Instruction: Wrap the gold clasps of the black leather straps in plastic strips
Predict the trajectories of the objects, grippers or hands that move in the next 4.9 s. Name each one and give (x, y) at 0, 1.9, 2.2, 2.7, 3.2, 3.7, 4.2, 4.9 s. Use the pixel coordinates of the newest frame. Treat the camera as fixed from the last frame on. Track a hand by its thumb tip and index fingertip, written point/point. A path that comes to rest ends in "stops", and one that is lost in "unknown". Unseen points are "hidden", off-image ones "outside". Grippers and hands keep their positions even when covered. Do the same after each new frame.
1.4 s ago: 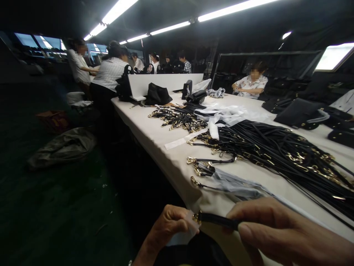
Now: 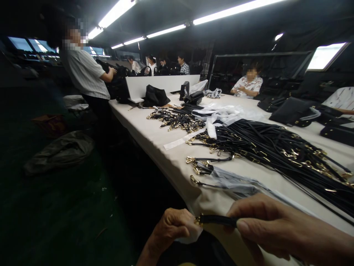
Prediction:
black leather strap with gold clasps: (218, 220) (265, 220) (206, 227) (257, 209) (204, 222) (210, 227) (210, 228) (327, 247)
translucent plastic sleeve strip: (191, 232) (198, 235) (190, 231) (194, 226) (189, 228) (202, 231) (201, 228) (207, 235)
left hand: (190, 234)/(197, 237) (200, 233)/(193, 235) (189, 230)/(185, 233) (197, 225)/(192, 227) (189, 219)/(185, 222) (203, 224)/(200, 228) (201, 229)/(199, 241) (208, 237)/(199, 244)
right hand: (232, 224)/(232, 243) (214, 236)/(211, 239) (218, 233)/(223, 240) (208, 223)/(209, 229) (213, 231)/(219, 238) (214, 235)/(217, 241) (215, 234)/(222, 245) (217, 242)/(216, 249)

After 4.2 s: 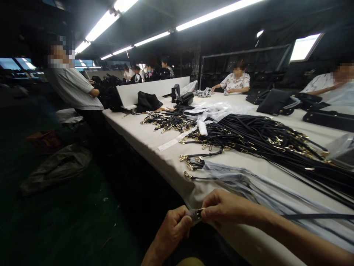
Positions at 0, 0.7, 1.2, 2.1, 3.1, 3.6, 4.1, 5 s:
black leather strap with gold clasps: (200, 214) (294, 214) (293, 214) (297, 219) (329, 229) (319, 231) (328, 231) (317, 226)
translucent plastic sleeve strip: (193, 216) (199, 223) (203, 232) (201, 225) (198, 232) (198, 229) (200, 231) (192, 224)
left hand: (191, 216)/(193, 229) (199, 223)/(193, 232) (200, 234)/(193, 242) (199, 233)/(203, 221) (198, 233)/(199, 238) (200, 233)/(202, 235) (202, 237)/(203, 237) (197, 228)/(196, 229)
right hand: (203, 218)/(210, 227) (208, 227)/(208, 233) (216, 238)/(210, 241) (216, 229)/(219, 237) (211, 225)/(213, 233) (211, 230)/(207, 232) (212, 237)/(211, 239) (221, 224)/(225, 229)

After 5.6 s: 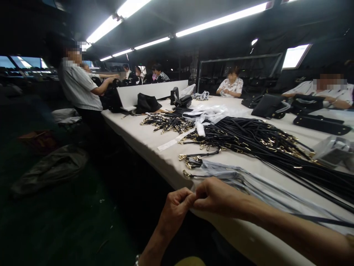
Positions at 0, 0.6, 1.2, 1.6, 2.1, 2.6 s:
black leather strap with gold clasps: (310, 219) (253, 225) (247, 224) (295, 213) (289, 213) (281, 212)
translucent plastic sleeve strip: (192, 194) (187, 220) (186, 225) (189, 230) (199, 224) (202, 227)
left hand: (195, 195)/(196, 208) (195, 217)/(202, 214) (190, 225)/(198, 218) (194, 230)/(203, 227) (202, 226)/(207, 232) (204, 226)/(210, 245)
right hand: (200, 205)/(208, 208) (201, 198)/(205, 205) (202, 212)/(205, 210) (199, 211)/(212, 223) (200, 214)/(218, 222) (200, 215)/(208, 225)

